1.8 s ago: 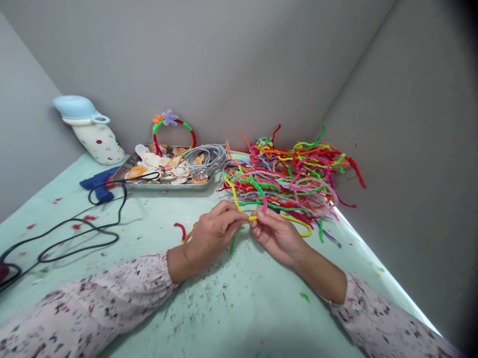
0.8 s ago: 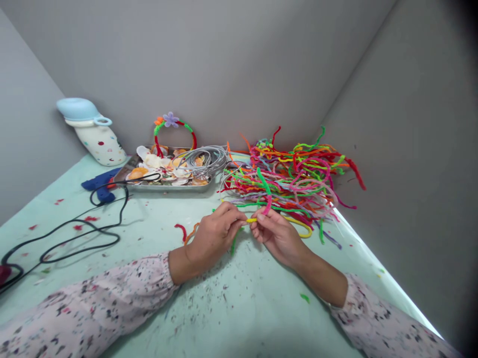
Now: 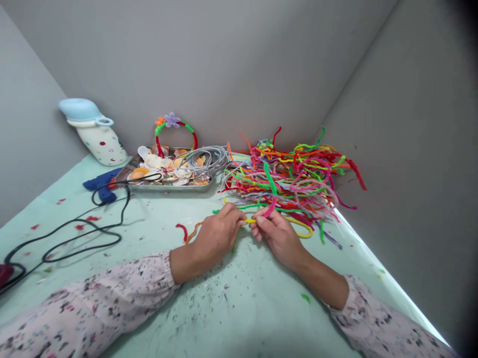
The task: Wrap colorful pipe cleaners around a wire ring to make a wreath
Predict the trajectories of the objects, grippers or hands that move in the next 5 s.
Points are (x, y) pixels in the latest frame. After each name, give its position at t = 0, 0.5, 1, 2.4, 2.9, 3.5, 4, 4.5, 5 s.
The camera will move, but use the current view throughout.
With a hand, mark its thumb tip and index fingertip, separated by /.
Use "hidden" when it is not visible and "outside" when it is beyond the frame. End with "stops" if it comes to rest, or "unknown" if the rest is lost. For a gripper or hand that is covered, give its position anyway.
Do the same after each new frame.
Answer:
wire ring partly wrapped in green and pink: (274, 200) (277, 203) (278, 198) (266, 201) stops
yellow pipe cleaner: (247, 222) (247, 222) (252, 216) (235, 235) (234, 232) (233, 221) (235, 214) stops
left hand: (243, 221)/(245, 224) (243, 221)/(244, 223) (244, 224)/(251, 216) (243, 220)/(247, 215) (244, 223)/(247, 220) (245, 222)/(247, 224) (245, 221)/(247, 229) (245, 221)/(243, 232) (244, 220)/(241, 234)

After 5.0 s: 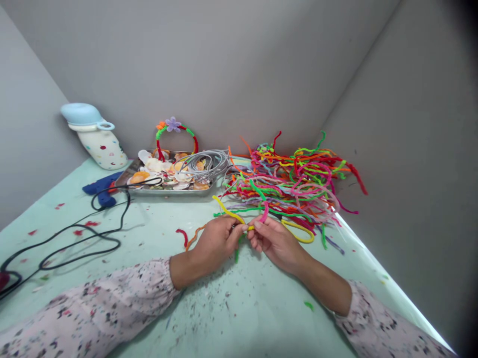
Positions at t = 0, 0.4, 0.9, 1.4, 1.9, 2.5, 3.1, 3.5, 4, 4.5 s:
yellow pipe cleaner: (235, 216) (236, 215) (236, 215) (240, 212) (244, 209) (245, 208) (245, 209) (244, 212) stops
left hand: (245, 225)/(242, 239) (244, 225)/(242, 238) (244, 225)/(243, 237) (247, 226)/(245, 226) (244, 227)/(252, 227) (243, 226)/(253, 223) (246, 226)/(254, 221) (246, 226)/(254, 222) stops

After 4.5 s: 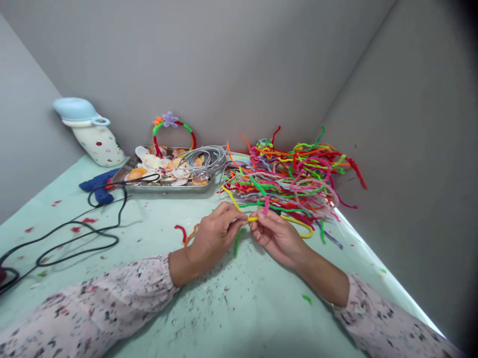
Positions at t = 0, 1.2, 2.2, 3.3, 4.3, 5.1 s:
wire ring partly wrapped in green and pink: (267, 202) (270, 200) (273, 199) (276, 206) (272, 196) (266, 201)
yellow pipe cleaner: (239, 209) (249, 221) (248, 223) (248, 223) (239, 220) (237, 232)
right hand: (258, 213)/(254, 217) (258, 216)/(254, 218) (257, 218)/(252, 219) (256, 223)/(250, 221) (268, 208)/(266, 211) (262, 211)/(256, 213)

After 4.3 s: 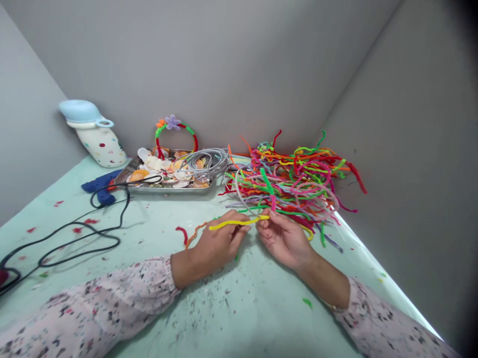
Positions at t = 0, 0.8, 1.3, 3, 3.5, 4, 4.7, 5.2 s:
yellow pipe cleaner: (240, 223) (238, 236) (237, 236) (238, 222) (238, 216) (239, 216) (238, 213) (243, 212)
right hand: (269, 212)/(267, 214) (263, 215)/(257, 217) (260, 216)/(253, 221) (259, 218)/(254, 221) (258, 219)/(252, 223) (258, 219)/(254, 221) (256, 223)/(251, 225) (260, 216)/(255, 219)

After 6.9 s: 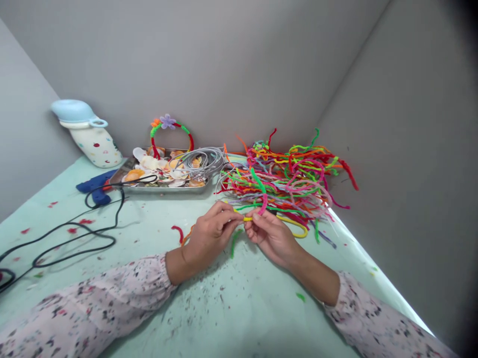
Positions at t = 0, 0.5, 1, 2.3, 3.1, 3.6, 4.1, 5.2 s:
yellow pipe cleaner: (245, 219) (245, 221) (245, 221) (245, 223) (245, 216) (242, 216) (241, 216) (234, 238)
left hand: (239, 221)/(245, 219) (239, 223)/(242, 221) (239, 223)/(243, 224) (239, 223)/(244, 223) (238, 221)/(244, 213) (241, 221)/(244, 216) (242, 225)/(244, 209) (248, 222)/(242, 235)
right hand: (254, 215)/(250, 215) (254, 217)/(249, 218) (254, 217)/(248, 219) (254, 219)/(249, 220) (256, 213)/(255, 216) (260, 212)/(258, 214) (262, 212)/(261, 212) (252, 220)/(251, 224)

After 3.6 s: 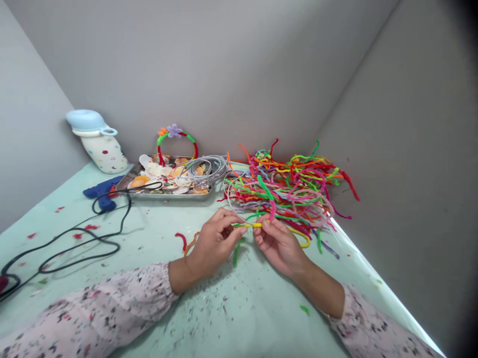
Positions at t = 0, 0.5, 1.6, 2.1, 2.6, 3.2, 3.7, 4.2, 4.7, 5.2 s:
wire ring partly wrapped in green and pink: (273, 206) (273, 204) (261, 213) (264, 210) stops
yellow pipe cleaner: (245, 225) (244, 225) (237, 247) (235, 246) (237, 242) (239, 241) (244, 245) (250, 244) (250, 234) (248, 228)
left hand: (244, 229)/(247, 224) (245, 233)/(247, 217) (251, 230)/(245, 243) (250, 229)/(239, 242) (246, 225)/(243, 238) (242, 232)/(248, 226) (245, 235)/(249, 232) (244, 236)/(247, 235) stops
right hand: (263, 221)/(261, 222) (265, 220)/(264, 220) (255, 229)/(253, 232) (255, 228)/(254, 229) (259, 223)/(258, 224) (258, 223)/(256, 224) (256, 226)/(255, 227) stops

